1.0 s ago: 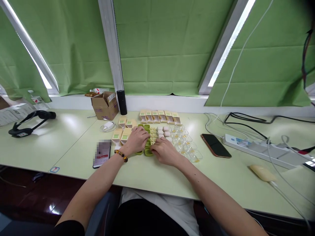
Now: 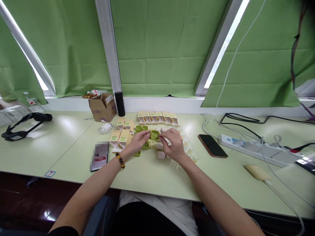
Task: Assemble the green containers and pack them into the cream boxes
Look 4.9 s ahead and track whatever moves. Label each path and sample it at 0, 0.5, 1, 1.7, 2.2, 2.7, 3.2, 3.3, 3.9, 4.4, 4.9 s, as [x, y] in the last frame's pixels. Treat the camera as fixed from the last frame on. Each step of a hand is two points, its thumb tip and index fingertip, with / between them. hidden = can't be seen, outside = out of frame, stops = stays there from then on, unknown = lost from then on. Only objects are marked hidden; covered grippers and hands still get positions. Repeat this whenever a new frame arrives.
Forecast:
green container base: [155, 135] [152, 134] [147, 131] [148, 133] [147, 131] [142, 128] [140, 127] [140, 127] [142, 128] [143, 129] [144, 130]
small yellow ring handle: hidden hidden hidden hidden hidden hidden hidden hidden [167, 123] [165, 125] [161, 128]
left hand: [151, 134]/[152, 133] [150, 136]/[154, 135] [146, 134]/[147, 128] [146, 137]/[147, 130] [148, 136]/[145, 126] [140, 128]/[140, 126] [138, 127]/[140, 123] [138, 128]/[140, 122] [140, 129]/[141, 122] [141, 129]/[143, 124] [142, 130]/[145, 123]
right hand: [161, 137]/[158, 138] [161, 138]/[157, 133] [160, 139]/[155, 139] [158, 140]/[155, 141] [160, 140]/[158, 142] [155, 145]/[153, 145] [154, 144]/[153, 144] [155, 144]/[154, 145] [169, 123]/[171, 124] [168, 125]/[169, 124] [162, 130]/[162, 125]

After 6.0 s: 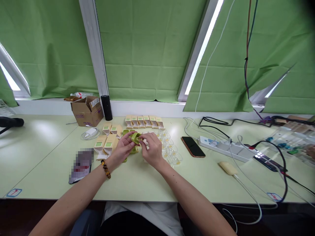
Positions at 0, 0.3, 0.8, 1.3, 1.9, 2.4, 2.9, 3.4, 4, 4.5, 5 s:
small yellow ring handle: [140, 138] [140, 139] [141, 139] [140, 139] [136, 139] [133, 139] [133, 138] hidden hidden hidden hidden
left hand: [136, 143]/[135, 132] [137, 145]/[137, 134] [138, 145]/[137, 134] [137, 144]/[136, 134] [137, 143]/[133, 133] [134, 139]/[133, 140] [132, 136]/[131, 138] [137, 143]/[135, 131] [137, 143]/[137, 133] stops
right hand: [141, 140]/[138, 139] [142, 140]/[139, 139] [142, 140]/[140, 140] [141, 140]/[139, 137] [139, 142]/[139, 132] [140, 143]/[139, 135] [140, 142]/[140, 134] [141, 141]/[140, 131] [141, 144]/[137, 139] stops

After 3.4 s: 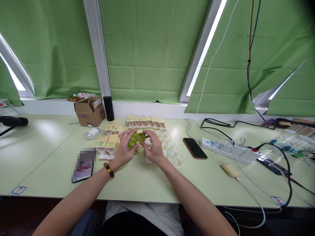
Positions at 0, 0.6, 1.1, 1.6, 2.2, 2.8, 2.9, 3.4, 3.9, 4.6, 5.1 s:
green container base: [141, 138] [140, 139] [139, 139] [139, 140] [140, 139] [140, 139] [141, 139] [152, 133] [147, 135] [138, 138] [133, 135]
small yellow ring handle: hidden hidden hidden hidden hidden hidden hidden [153, 132] [148, 135] [134, 138] hidden
right hand: [142, 142]/[142, 132] [143, 144]/[139, 139] [143, 145]/[138, 139] [143, 145]/[137, 140] [143, 145]/[138, 142] [143, 145]/[143, 133] [143, 143]/[144, 133] [157, 133]/[151, 127] [153, 128]/[145, 137] [148, 132]/[144, 140] [149, 160]/[149, 154]

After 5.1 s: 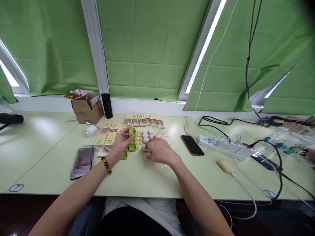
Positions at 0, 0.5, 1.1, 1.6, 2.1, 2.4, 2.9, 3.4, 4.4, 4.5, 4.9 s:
pale pink roller: [147, 156] [140, 144] [142, 137] [145, 135] [143, 135] [142, 136] [144, 133] [141, 134] [141, 137] stops
left hand: [134, 137]/[131, 128] [133, 136]/[130, 128] [133, 136]/[131, 128] [133, 136]/[131, 128] [133, 136]/[131, 128] [134, 137]/[131, 128] [134, 138]/[131, 128] [136, 141]/[132, 131] [139, 143]/[136, 133] stops
right hand: [148, 157]/[148, 152] [142, 148]/[140, 143] [141, 143]/[143, 134] [143, 139]/[144, 133] [141, 140]/[144, 133] [139, 142]/[142, 134] [141, 138]/[143, 132] [138, 136]/[142, 133] [140, 136]/[139, 138] stops

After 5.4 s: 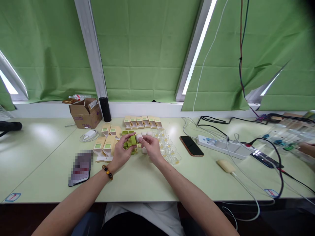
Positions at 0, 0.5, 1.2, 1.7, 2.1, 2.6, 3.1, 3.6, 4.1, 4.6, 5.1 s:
pale pink roller: [139, 138] [139, 139] [139, 140] [137, 140] [135, 140] stops
left hand: [135, 145]/[134, 134] [136, 145]/[134, 135] [137, 146]/[135, 135] [137, 143]/[134, 134] [134, 140]/[137, 133] [135, 142]/[139, 137] [136, 141]/[138, 136] [135, 141]/[137, 135] [137, 144]/[138, 136] [136, 141]/[137, 140] [136, 141]/[137, 139]
right hand: [139, 138]/[138, 139] [138, 139]/[137, 141] [138, 139]/[136, 141] [137, 139]/[135, 145] [136, 144]/[135, 135] [136, 145]/[134, 137] [137, 144]/[133, 139] [137, 144]/[133, 138] stops

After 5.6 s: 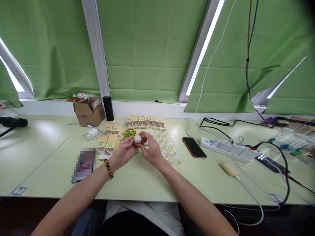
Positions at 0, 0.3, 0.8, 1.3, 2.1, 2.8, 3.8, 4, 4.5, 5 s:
green container base: [136, 140] [134, 136] [133, 136] [138, 139] [132, 135] [133, 135] [131, 135] [131, 134] [130, 133] [134, 135]
pale pink roller: [138, 139] [137, 138] hidden hidden hidden [136, 137] [134, 136] [132, 135] [132, 133] [138, 137]
clear cover with yellow sticker: hidden hidden [168, 165] [169, 165] [151, 130] [144, 133] [156, 130] [157, 131] [145, 135] [141, 138]
left hand: [135, 139]/[138, 137] [136, 140]/[137, 134] [137, 141]/[133, 131] [140, 144]/[138, 134] [135, 138]/[132, 132] [132, 136]/[133, 134] [129, 134]/[131, 135] [127, 133]/[128, 134] [128, 134]/[126, 128] [133, 138]/[130, 129]
right hand: [139, 143]/[140, 132] [144, 141]/[139, 135] [163, 139]/[161, 138] [175, 165]/[170, 161] [151, 129]/[152, 128] [141, 138]/[146, 128] [162, 127]/[150, 130] [162, 126]/[152, 130] [141, 138]/[143, 130] [136, 142]/[138, 135]

